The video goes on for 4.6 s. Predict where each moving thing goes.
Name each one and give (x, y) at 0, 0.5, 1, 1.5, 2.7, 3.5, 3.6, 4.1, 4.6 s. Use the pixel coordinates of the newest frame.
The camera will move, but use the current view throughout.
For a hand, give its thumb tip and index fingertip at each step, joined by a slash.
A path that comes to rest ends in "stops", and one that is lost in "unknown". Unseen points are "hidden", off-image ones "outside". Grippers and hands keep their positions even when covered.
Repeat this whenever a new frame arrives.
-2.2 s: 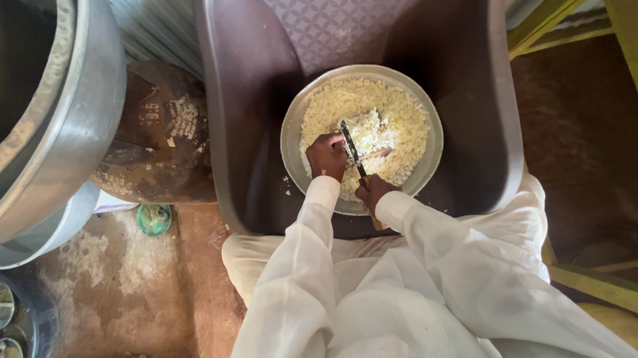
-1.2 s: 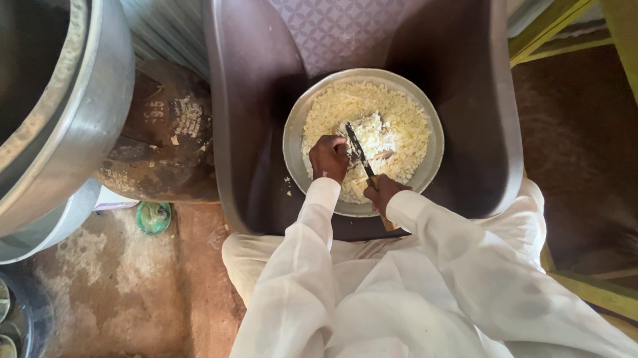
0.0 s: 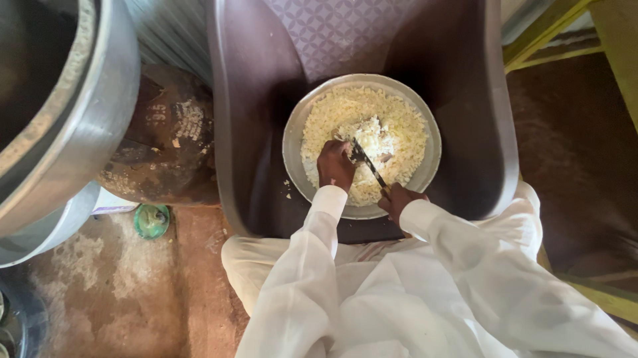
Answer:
wooden-handled knife: (380, 181) (391, 180) (382, 184) (369, 181) (368, 181) (369, 178) (357, 178) (391, 167) (379, 161)
left hand: (343, 151)/(348, 143) (350, 152)/(365, 128) (346, 149)/(356, 134) (340, 151)/(348, 140) (342, 150)/(344, 148) (335, 153)/(340, 134) (333, 151)/(328, 133) (322, 154)/(323, 137) (317, 159)/(318, 141)
right hand: (381, 201)/(390, 202) (387, 197)/(392, 199) (378, 202)/(383, 203) (365, 196)/(374, 198) (364, 196)/(374, 197) (366, 199)/(377, 197) (355, 195)/(365, 196) (385, 182)/(391, 180) (373, 173)/(380, 175)

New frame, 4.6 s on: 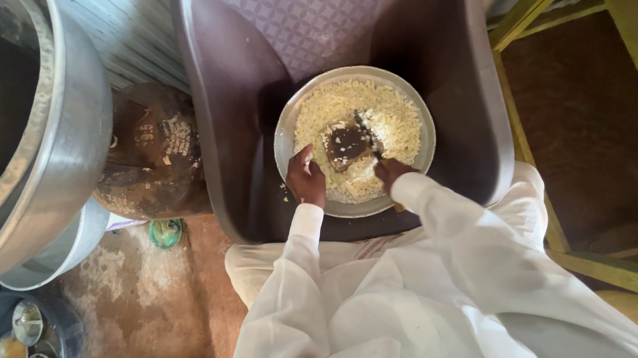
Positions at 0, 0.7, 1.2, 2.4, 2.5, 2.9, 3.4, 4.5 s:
wooden-handled knife: (378, 156) (402, 145) (412, 176) (411, 193) stops
left hand: (311, 163)/(310, 145) (333, 179)/(324, 165) (350, 190)/(341, 167) (351, 175)/(351, 174) (354, 176)/(351, 180) (349, 186)/(350, 182) (358, 188)/(358, 181) (365, 153)/(354, 152)
right hand: (372, 170)/(380, 170) (396, 157)/(398, 161) (405, 190)/(406, 196) (405, 204)/(406, 212) stops

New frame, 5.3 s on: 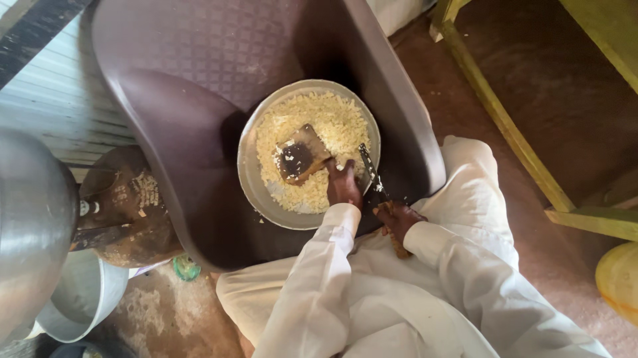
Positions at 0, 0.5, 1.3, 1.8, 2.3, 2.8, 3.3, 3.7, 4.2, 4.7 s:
handful of shredded cabbage: (341, 163) (344, 162) (303, 158) (308, 153) (307, 153) (305, 154) (298, 156) (298, 156) (304, 154) (303, 157)
left hand: (348, 178)/(351, 159) (356, 172)/(353, 163) (301, 160)/(305, 157) (298, 171)/(310, 154) (294, 166)/(303, 140) (293, 170)/(294, 147) (352, 187)/(355, 179) (324, 178)/(332, 175) (288, 167)/(295, 163) (276, 159)/(280, 147)

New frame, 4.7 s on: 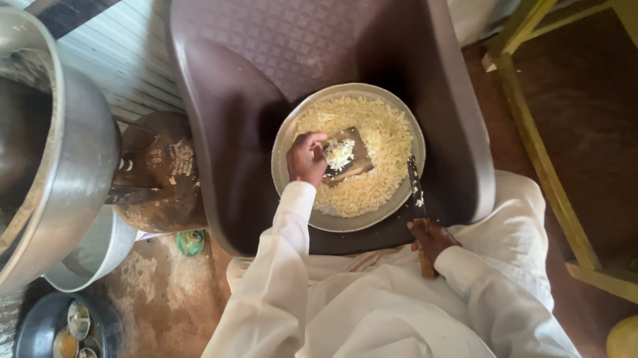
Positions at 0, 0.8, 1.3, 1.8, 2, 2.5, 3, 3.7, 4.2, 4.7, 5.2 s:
left hand: (317, 150)/(324, 138) (329, 132)/(314, 128) (319, 120)/(318, 112) (326, 118)/(330, 112) (324, 118)/(325, 112) (328, 142)/(331, 137) (325, 143)/(339, 135) (310, 130)/(304, 128) (329, 132)/(321, 128) (317, 123)/(321, 118) (333, 148)/(337, 140)

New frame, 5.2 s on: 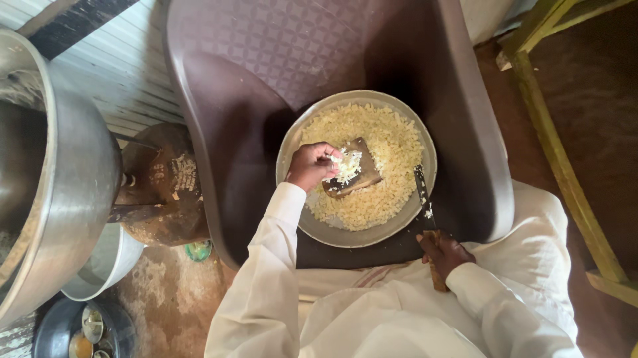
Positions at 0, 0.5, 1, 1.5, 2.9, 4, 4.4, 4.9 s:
wooden-handled knife: (430, 224) (428, 224) (429, 225) (429, 226) (393, 192) (386, 187) (394, 203) (382, 186)
handful of shredded cabbage: (346, 165) (346, 165) (347, 165) (343, 165) (357, 159) stops
left hand: (336, 165)/(341, 156) (332, 165)/(342, 156) (338, 161)/(341, 158) (335, 173)/(331, 152) (358, 175)/(344, 148) (353, 175)/(349, 156) stops
right hand: (419, 239)/(423, 243) (418, 241)/(425, 241) (419, 241)/(423, 242) (419, 242)/(424, 244) (387, 209)/(396, 210) (381, 202)/(395, 201) (394, 227)/(402, 224) (378, 201)/(391, 200)

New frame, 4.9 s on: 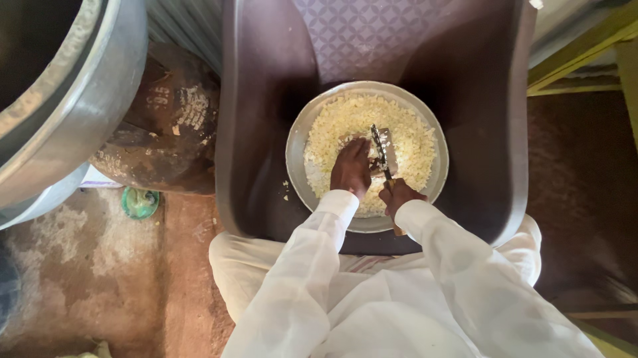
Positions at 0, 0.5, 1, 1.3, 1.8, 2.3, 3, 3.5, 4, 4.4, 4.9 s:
wooden-handled knife: (387, 177) (401, 195) (388, 178) (391, 187) (390, 180) (386, 183) (387, 182) (396, 190) (385, 186) (383, 181) (394, 190)
right hand: (382, 190)/(390, 193) (397, 213)/(403, 212) (382, 191)/(390, 195) (387, 208)/(402, 202) (384, 196)/(394, 198) (386, 202)/(398, 200) (381, 197)/(390, 198) (393, 208)/(408, 203) (379, 200)/(388, 200) (376, 196)/(390, 191) (387, 205)/(396, 205)

